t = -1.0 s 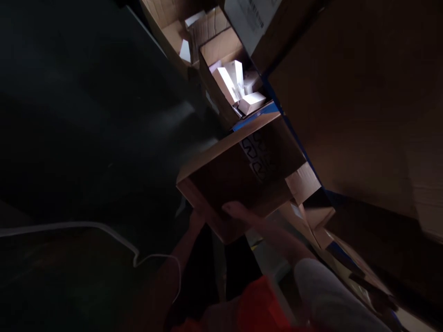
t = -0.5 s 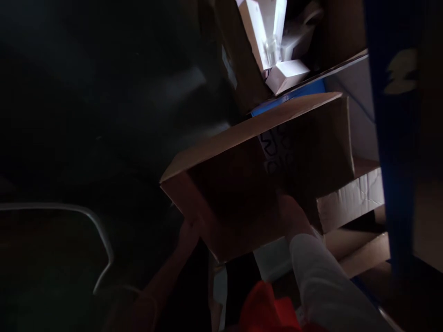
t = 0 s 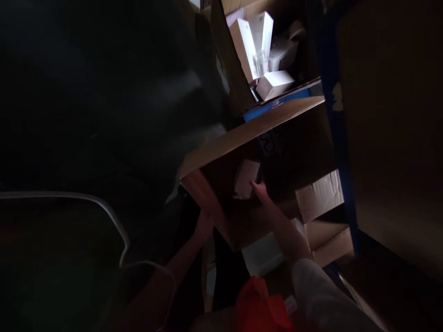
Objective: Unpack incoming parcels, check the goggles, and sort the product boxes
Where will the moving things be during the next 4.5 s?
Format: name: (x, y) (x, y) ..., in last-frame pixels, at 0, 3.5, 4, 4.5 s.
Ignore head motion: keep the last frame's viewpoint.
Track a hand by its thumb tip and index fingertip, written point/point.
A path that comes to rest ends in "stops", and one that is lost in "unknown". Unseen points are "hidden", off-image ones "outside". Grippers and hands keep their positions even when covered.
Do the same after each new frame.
open brown cardboard box: (258, 172) (274, 196) stops
white product box in plastic wrap: hidden (207, 210) (181, 213) (192, 259)
left hand: (214, 212)/(212, 202) (188, 219)/(197, 212) (173, 223)/(173, 204) (184, 326)/(181, 279)

